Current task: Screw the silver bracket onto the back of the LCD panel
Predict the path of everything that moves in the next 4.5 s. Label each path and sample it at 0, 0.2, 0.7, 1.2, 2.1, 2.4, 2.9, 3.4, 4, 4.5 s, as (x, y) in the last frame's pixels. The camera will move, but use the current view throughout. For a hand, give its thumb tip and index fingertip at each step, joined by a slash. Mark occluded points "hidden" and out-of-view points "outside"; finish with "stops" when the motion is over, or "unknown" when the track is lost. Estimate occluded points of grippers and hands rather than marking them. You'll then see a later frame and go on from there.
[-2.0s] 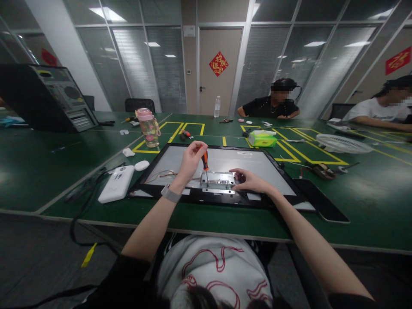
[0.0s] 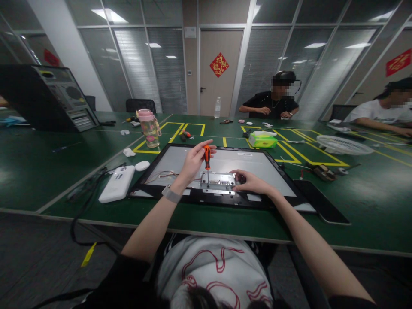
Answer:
orange and black screwdriver: (208, 163) (208, 164) (207, 164) (206, 163) (206, 162) (206, 164) (205, 164) (207, 165) (209, 165) (219, 167)
left hand: (207, 147)/(212, 142) (212, 152)/(212, 146) (209, 150)/(210, 145) (203, 147)/(209, 143) (201, 146)/(208, 142) (211, 152)/(211, 146) (211, 151)/(211, 147) (207, 148)/(212, 146) (213, 154)/(214, 147) (219, 157)/(216, 150)

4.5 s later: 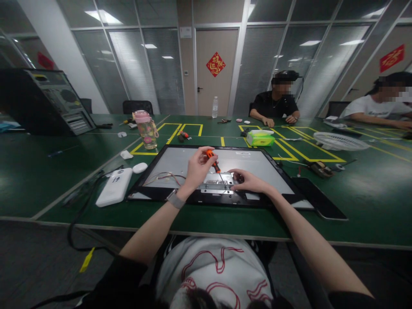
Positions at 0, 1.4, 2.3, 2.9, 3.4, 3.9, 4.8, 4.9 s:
left hand: (217, 157)/(213, 150) (220, 160)/(218, 152) (226, 150)/(232, 154) (220, 150)/(229, 148) (219, 149)/(229, 149) (224, 152)/(228, 153) (227, 155)/(227, 152) (228, 156)/(226, 154)
right hand: (231, 189)/(226, 174) (227, 188)/(232, 184) (230, 189)/(227, 174) stops

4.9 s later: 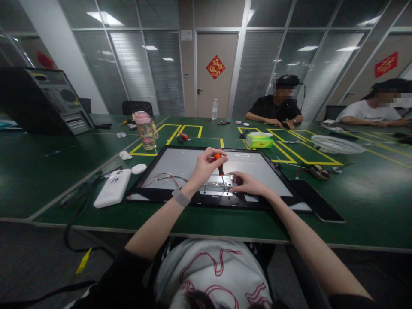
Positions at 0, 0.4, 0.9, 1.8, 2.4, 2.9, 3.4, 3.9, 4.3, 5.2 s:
left hand: (227, 158)/(226, 156) (226, 157)/(227, 156) (225, 156)/(228, 153) (226, 155)/(224, 157) (223, 153)/(226, 153) (220, 152)/(226, 151) (225, 156)/(227, 152) (223, 154)/(228, 151) (225, 156)/(227, 154) (221, 153)/(223, 153)

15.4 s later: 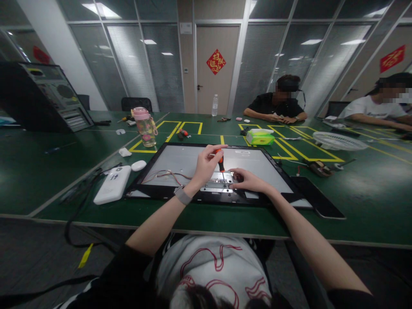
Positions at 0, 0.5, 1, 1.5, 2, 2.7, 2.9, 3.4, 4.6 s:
left hand: (222, 151)/(227, 147) (219, 150)/(225, 146) (219, 149)/(225, 146) (216, 148)/(222, 144) (220, 149)/(222, 145) (214, 149)/(219, 147) (215, 149)/(219, 145) (219, 153)/(223, 148) (213, 151)/(219, 150)

